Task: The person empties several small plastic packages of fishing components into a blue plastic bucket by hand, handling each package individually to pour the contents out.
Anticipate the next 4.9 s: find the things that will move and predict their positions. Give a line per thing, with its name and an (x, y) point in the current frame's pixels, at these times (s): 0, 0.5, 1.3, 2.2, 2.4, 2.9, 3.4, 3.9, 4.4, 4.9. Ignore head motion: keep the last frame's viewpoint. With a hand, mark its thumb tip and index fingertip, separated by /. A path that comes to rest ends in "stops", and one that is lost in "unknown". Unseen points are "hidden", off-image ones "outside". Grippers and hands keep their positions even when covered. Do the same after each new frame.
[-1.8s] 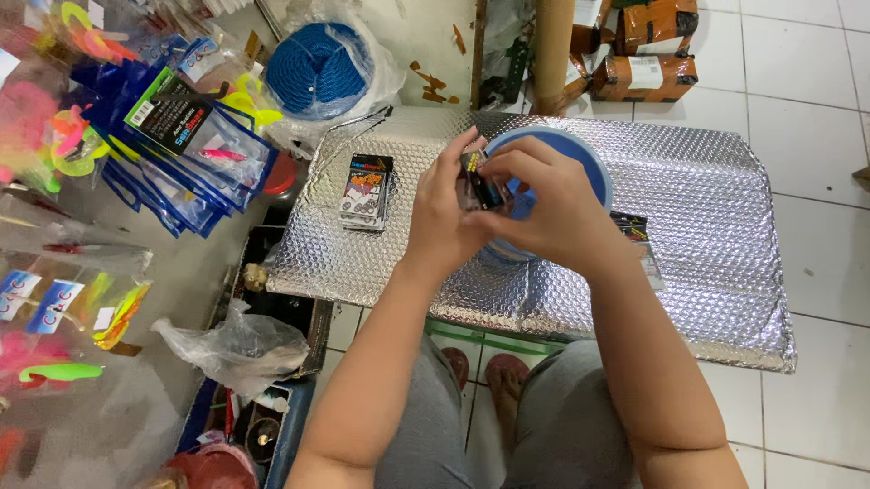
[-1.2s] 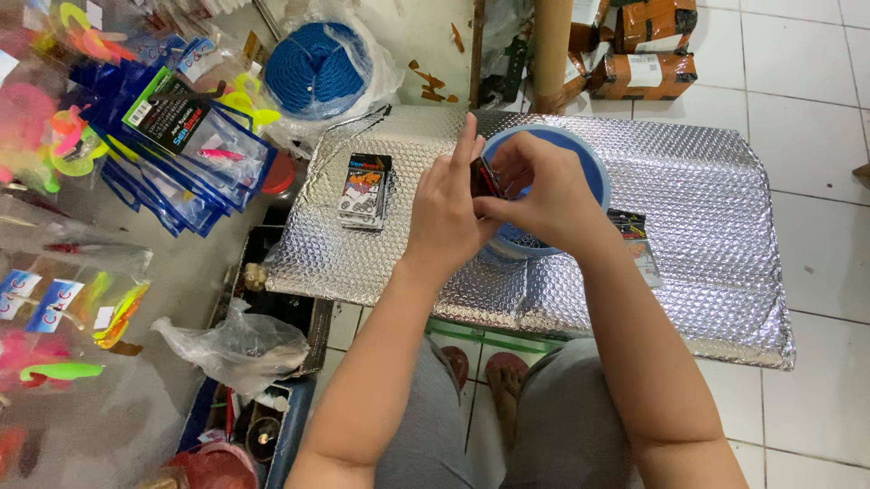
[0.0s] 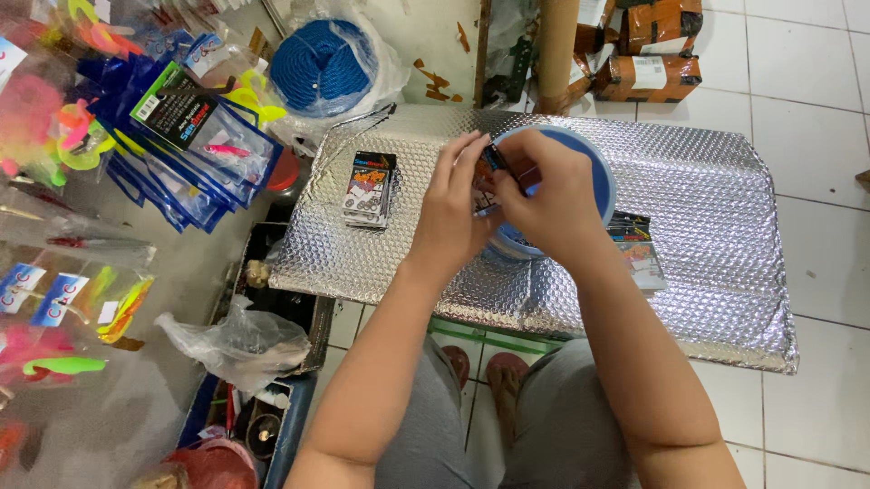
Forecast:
small clear plastic packet with black printed header: (487, 178) (472, 180) (476, 178) (467, 168) (465, 171) (461, 178) (459, 176) (464, 166) (462, 174) (453, 185)
left hand: (502, 199)/(486, 137) (487, 191)/(478, 133) (495, 209)/(483, 149) (498, 205)/(462, 134) (498, 202)/(462, 123) (496, 206)/(477, 149) (497, 205)/(473, 143) (496, 197)/(466, 123) (467, 195)/(462, 126) (448, 182)/(456, 167)
right hand: (496, 172)/(493, 156) (486, 170)/(481, 155) (482, 176)/(478, 157) (495, 177)/(471, 154) (494, 182)/(472, 162) (474, 191)/(467, 167) (477, 185)/(468, 179) (473, 181)/(465, 164) (471, 179)/(470, 169) (468, 189)/(462, 186)

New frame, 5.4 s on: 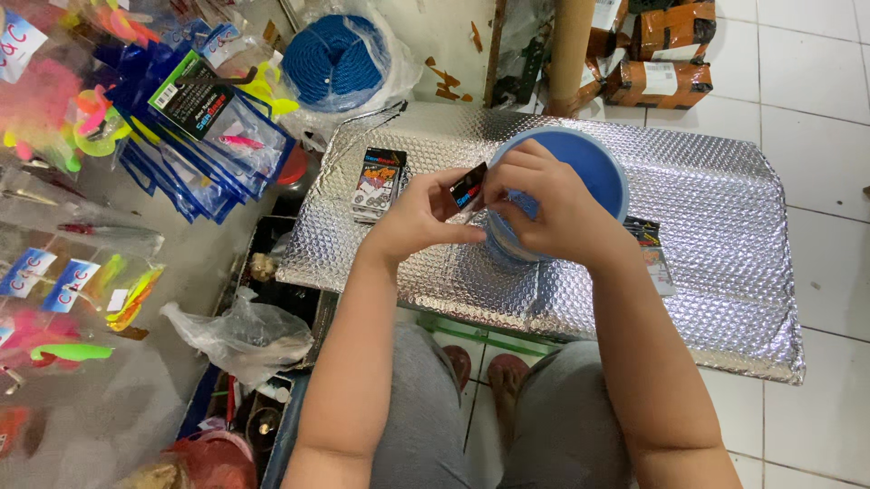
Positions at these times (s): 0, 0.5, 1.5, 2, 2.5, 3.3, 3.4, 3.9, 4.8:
small clear plastic packet with black printed header: (469, 187) (468, 181) (486, 171) (475, 171) (478, 176) (470, 175) (469, 173) (434, 157) (420, 161)
left hand: (493, 247)/(497, 184) (507, 205)/(480, 136) (489, 194)/(484, 135) (480, 192)/(479, 133) (474, 190)/(484, 145) (500, 211)/(476, 152) (499, 207)/(473, 150) (471, 186)/(440, 134) (452, 191)/(422, 138)
right hand: (490, 203)/(493, 209) (481, 191)/(485, 183) (487, 172)/(495, 176) (485, 173)/(485, 169) (473, 182)/(481, 167) (547, 148)/(526, 144) (546, 159)/(535, 156) (531, 237)/(525, 222) (548, 258)/(542, 244)

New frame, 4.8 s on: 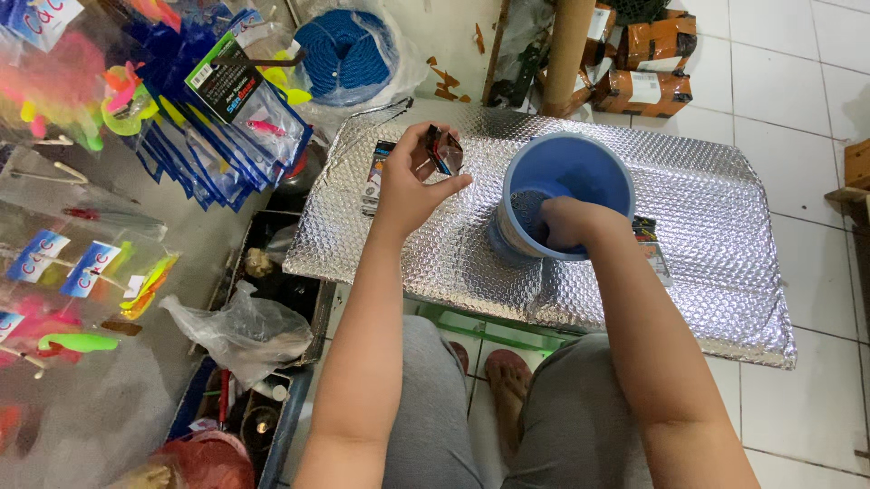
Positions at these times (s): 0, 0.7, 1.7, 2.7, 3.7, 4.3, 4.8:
right hand: (555, 251)/(548, 238) (538, 143)/(529, 139) (472, 146)/(461, 145) (538, 234)/(530, 223) (544, 251)/(533, 237) (543, 216)/(536, 210) (519, 144)/(514, 142)

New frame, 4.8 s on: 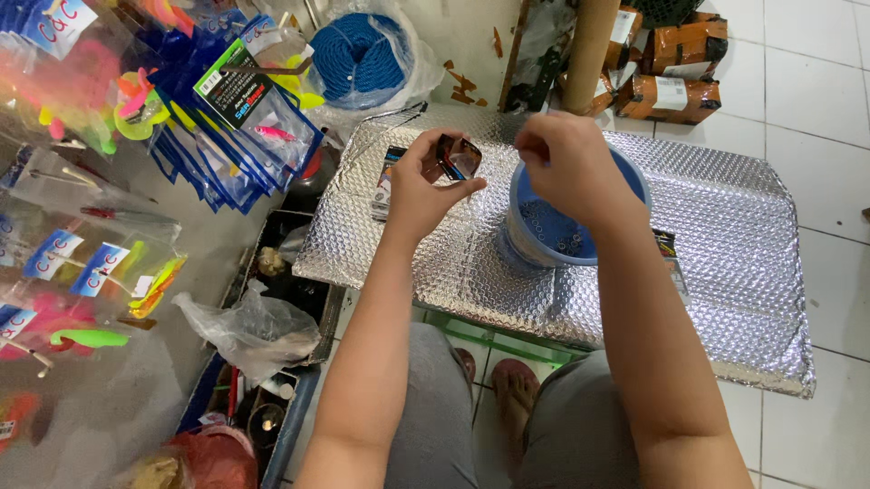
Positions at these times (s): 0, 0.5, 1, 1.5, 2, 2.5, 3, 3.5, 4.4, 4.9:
right hand: (529, 155)/(524, 153) (479, 143)/(471, 145) (479, 148)/(469, 147) (483, 150)/(470, 147) (557, 177)/(549, 172) (547, 240)/(539, 228) (548, 239)/(539, 234) (542, 238)/(532, 239) (554, 254)/(546, 249) (544, 238)/(536, 235)

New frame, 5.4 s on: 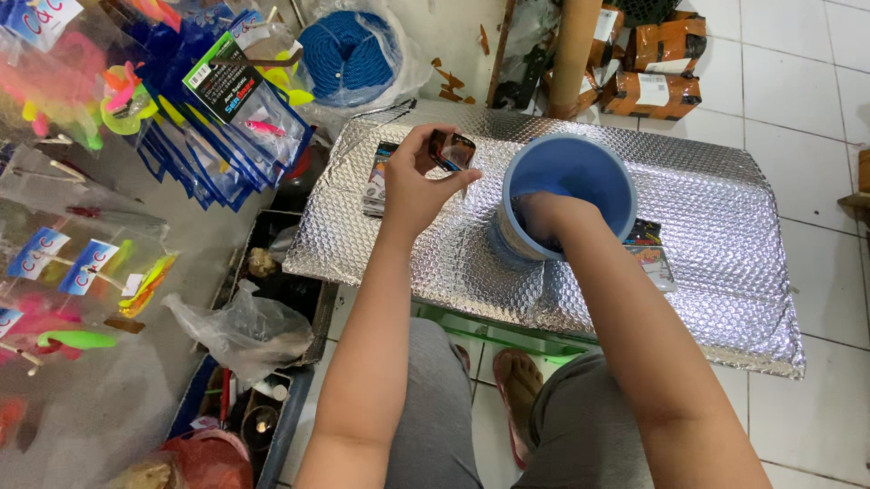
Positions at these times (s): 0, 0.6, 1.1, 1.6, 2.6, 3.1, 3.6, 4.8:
small clear plastic packet with black printed header: (453, 152) (452, 156) (456, 159) (471, 161) (472, 160) (468, 159) (469, 160) (462, 153)
left hand: (485, 178)/(454, 135) (483, 174)/(449, 135) (482, 173)/(450, 139) (501, 186)/(477, 139) (497, 184)/(468, 135) (494, 185)/(465, 136) (496, 184)/(466, 137) (490, 176)/(463, 133)
right hand: (537, 228)/(531, 230) (537, 214)/(534, 209) (513, 137)/(505, 138) (488, 148)/(477, 150) (548, 215)/(537, 217) (537, 246)/(528, 233) (542, 251)/(534, 242) (537, 225)/(528, 221)

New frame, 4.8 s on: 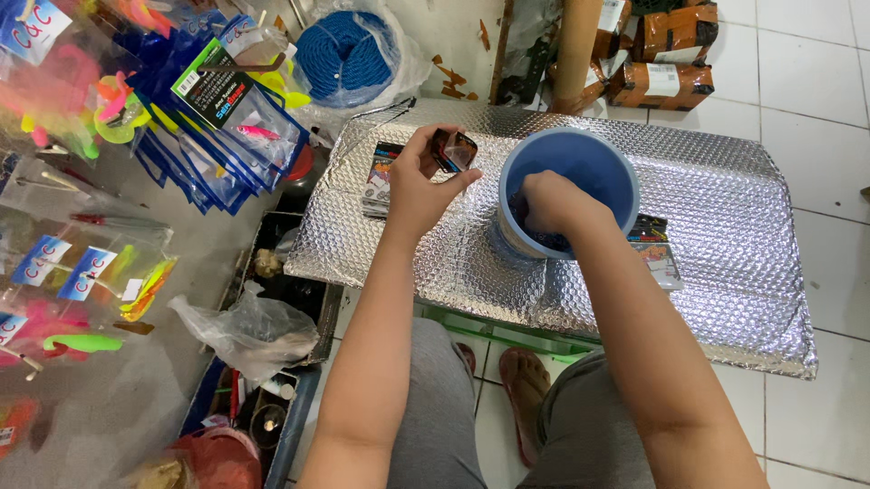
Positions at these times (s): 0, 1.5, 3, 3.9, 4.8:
small clear plastic packet with black printed header: (454, 152) (464, 165) (469, 165) (461, 165) (459, 187)
left hand: (483, 175)/(455, 131) (495, 193)/(474, 145) (493, 191)/(467, 142) (489, 175)/(453, 139) (482, 194)/(444, 169)
right hand: (536, 223)/(528, 219) (486, 164)/(467, 168) (510, 142)/(499, 142) (542, 235)/(530, 223) (547, 249)/(540, 242)

